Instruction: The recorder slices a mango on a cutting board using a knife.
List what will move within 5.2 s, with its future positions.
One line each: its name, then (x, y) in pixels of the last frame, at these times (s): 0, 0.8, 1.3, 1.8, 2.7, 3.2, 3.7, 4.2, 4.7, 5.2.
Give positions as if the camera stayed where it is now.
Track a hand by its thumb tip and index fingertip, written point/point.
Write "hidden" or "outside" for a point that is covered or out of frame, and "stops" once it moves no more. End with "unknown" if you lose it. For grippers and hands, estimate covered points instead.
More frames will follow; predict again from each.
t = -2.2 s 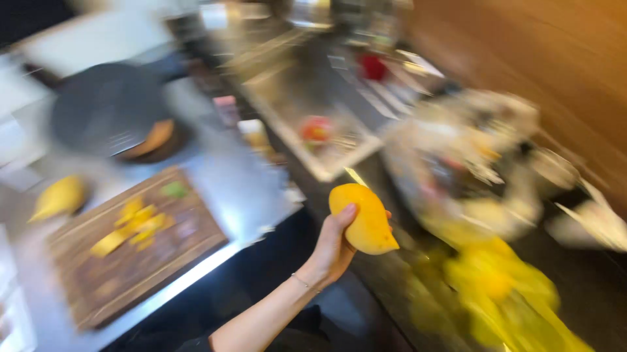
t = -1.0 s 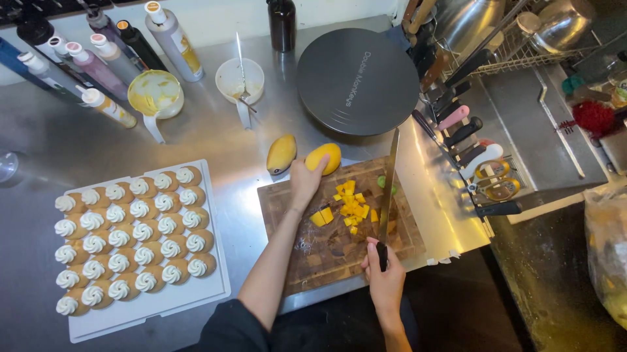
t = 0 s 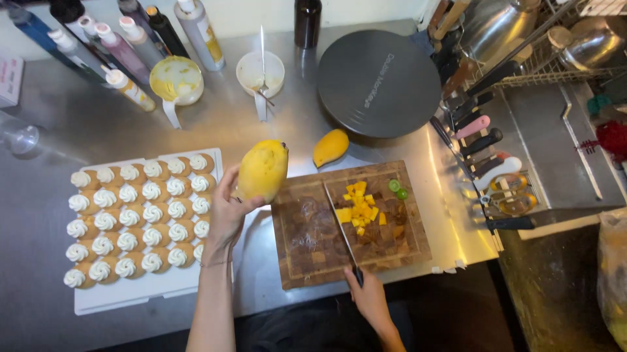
pale bruised mango with sticker: (263, 171) (287, 233) (285, 236) (322, 231) (315, 231) (312, 237) (331, 238) (321, 240) (324, 243) (313, 244)
long serrated knife with black handle: (342, 233) (362, 226) (382, 180) (291, 287) (286, 279) (296, 274) (290, 259) (291, 254) (323, 257) (343, 257)
left hand: (265, 195)/(252, 163) (268, 222)/(296, 213) (265, 224)/(291, 214) (301, 210)/(330, 202) (287, 218)/(318, 203) (282, 222)/(315, 205) (298, 222)/(327, 205) (292, 223)/(323, 205) (300, 224)/(326, 202) (280, 217)/(322, 200)
right hand: (347, 270)/(351, 284) (355, 239)/(368, 225) (372, 228)/(407, 208) (360, 309)/(363, 269) (352, 307)/(359, 260) (371, 308)/(378, 264) (358, 291)/(367, 247) (369, 292)/(373, 250) (389, 295)/(393, 253) (394, 290)/(399, 246)

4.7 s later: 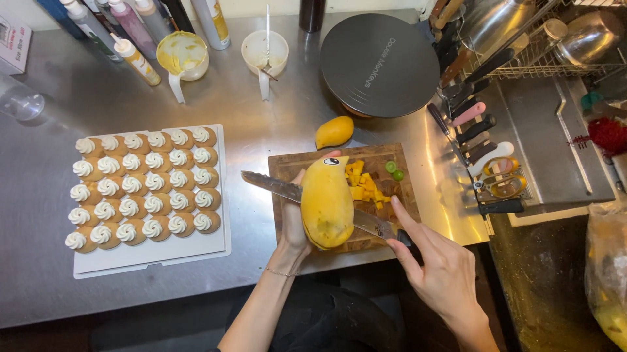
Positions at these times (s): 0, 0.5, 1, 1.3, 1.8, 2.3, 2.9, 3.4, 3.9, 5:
pale bruised mango with sticker: (327, 202) (318, 202) (349, 228) (340, 219) (307, 197) (305, 179) (280, 124) (276, 117) (297, 156) hidden
long serrated knife with black handle: (328, 205) (347, 207) (320, 184) (319, 175) (305, 168) (392, 117) (371, 194) (371, 192) (380, 196) outside
left hand: (308, 174)/(333, 156) (290, 166)/(330, 154) (327, 188)/(367, 178) (320, 183)/(364, 170) (274, 185)/(339, 180) (320, 189)/(306, 172) (286, 110)/(286, 130) (257, 103)/(288, 109) (278, 141)/(302, 143) unknown
right hand: (389, 241)/(395, 200) (394, 237)/(400, 195) (383, 224)/(389, 182) (394, 223)/(404, 185) (381, 201)/(395, 155) (422, 169)/(450, 136) (382, 228)/(373, 221) (380, 228)/(369, 225) (386, 230)/(372, 226) outside

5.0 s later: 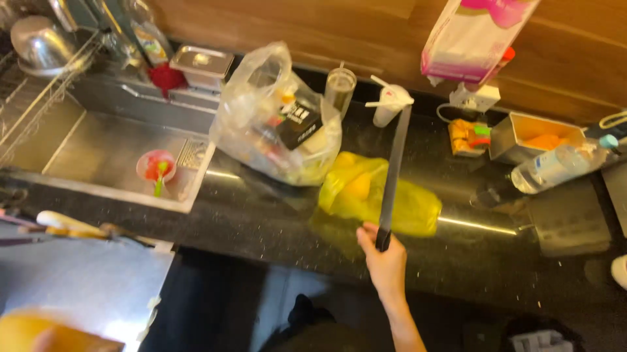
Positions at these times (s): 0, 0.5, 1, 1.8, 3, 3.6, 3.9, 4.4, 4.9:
pale bruised mango with sticker: hidden (325, 101) (299, 109) (284, 103) hidden hidden hidden hidden hidden
long serrated knife with black handle: (394, 176) (375, 83) (376, 54) (321, 128) outside outside outside outside outside
right hand: (360, 231)/(364, 225) (354, 115)/(356, 116) (346, 99)/(345, 100) (301, 150)/(293, 146) outside outside outside outside outside

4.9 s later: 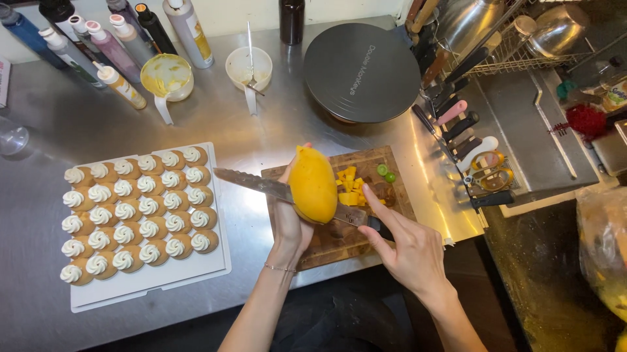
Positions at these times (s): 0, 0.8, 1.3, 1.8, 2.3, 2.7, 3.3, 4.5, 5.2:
bright yellow mango: (313, 184) (313, 181) (306, 182) (312, 193) (315, 190) (314, 194) (348, 213) (291, 136) (285, 134)
long serrated knife with black handle: (292, 196) (305, 189) (327, 191) (340, 203) (314, 182) (326, 192) (313, 179) (365, 209) (362, 226)
left hand: (294, 163)/(310, 145) (288, 163)/(304, 142) (277, 165)/(301, 139) (278, 167)/(313, 144) (288, 170)/(316, 145) (289, 175)/(319, 158) (315, 231)/(373, 205) (297, 133)/(292, 150) (321, 210)/(322, 188)
right hand: (360, 230)/(365, 187) (364, 227)/(372, 186) (370, 227)/(376, 186) (384, 234)/(387, 193) (367, 224)/(372, 181) (377, 225)/(384, 183) (390, 216)/(403, 173) (364, 251)/(362, 238) (348, 265)/(341, 275)

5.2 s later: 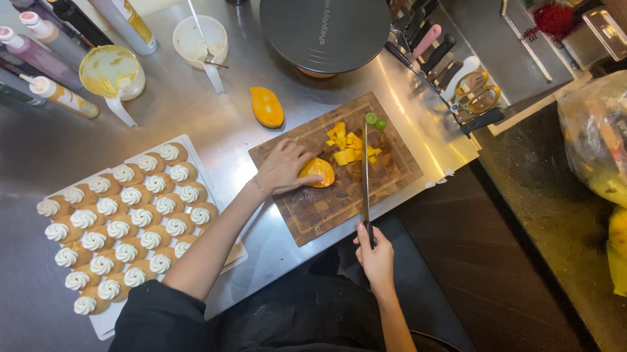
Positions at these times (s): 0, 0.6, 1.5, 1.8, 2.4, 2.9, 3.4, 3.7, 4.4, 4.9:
long serrated knife with black handle: (365, 186) (337, 187) (327, 196) (325, 194) (323, 197) (314, 201) (311, 201) (307, 194) (308, 208) (298, 195)
orange mango cheek: (317, 173) (312, 176) (306, 179) (304, 179) (299, 179) (295, 184) (293, 185) stops
left hand: (321, 180)/(317, 158) (310, 194)/(304, 162) (312, 196)/(299, 163) (310, 195)/(298, 162) (309, 194)/(293, 165) (302, 201)/(286, 174) (301, 202)/(286, 174) (300, 200)/(284, 173) (290, 195)/(280, 180) (289, 194)/(281, 178)
right hand: (361, 226)/(356, 237) (356, 222)/(365, 231) (348, 229)/(361, 238) (345, 230)/(359, 240) (342, 231)/(356, 238) (335, 236)/(352, 243) (331, 233)/(347, 241) (329, 228)/(343, 234) (327, 242)/(342, 250) (318, 230)/(333, 235)

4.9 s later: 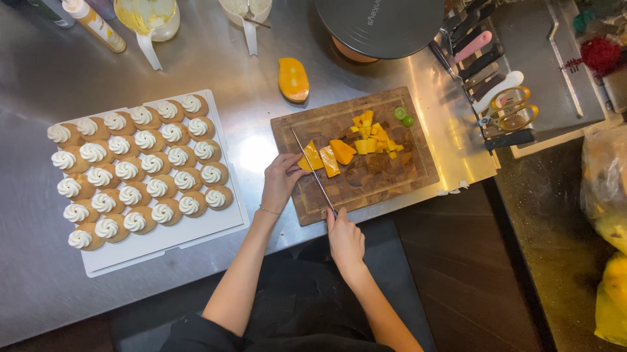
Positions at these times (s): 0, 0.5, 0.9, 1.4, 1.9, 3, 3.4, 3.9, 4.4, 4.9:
long serrated knife with black handle: (315, 174) (369, 168) (382, 154) (290, 180) (297, 171) (308, 153) (328, 157) (356, 209) (355, 212) (353, 221)
thick mango slice: (329, 161) (329, 161) (335, 162) (332, 167) (338, 179) (340, 204) (339, 200) (334, 175) stops
strip of mango peel: hidden hidden hidden hidden hidden (358, 208) (354, 212) (368, 243) (368, 247) (367, 256)
left hand: (306, 171)/(301, 153) (321, 151)/(315, 131) (356, 178)/(337, 146) (316, 144)/(330, 152) (322, 148)/(332, 160) (299, 155)/(362, 184) (342, 214)/(346, 194) (333, 189)/(327, 172) stops
right hand: (328, 213)/(341, 221) (366, 217)/(360, 212) (383, 211)/(381, 194) (351, 216)/(353, 190) (359, 213)/(362, 186) (372, 206)/(368, 184) (374, 210)/(374, 198) (382, 249)/(378, 244) (381, 253)/(378, 249) (379, 263)/(375, 259)

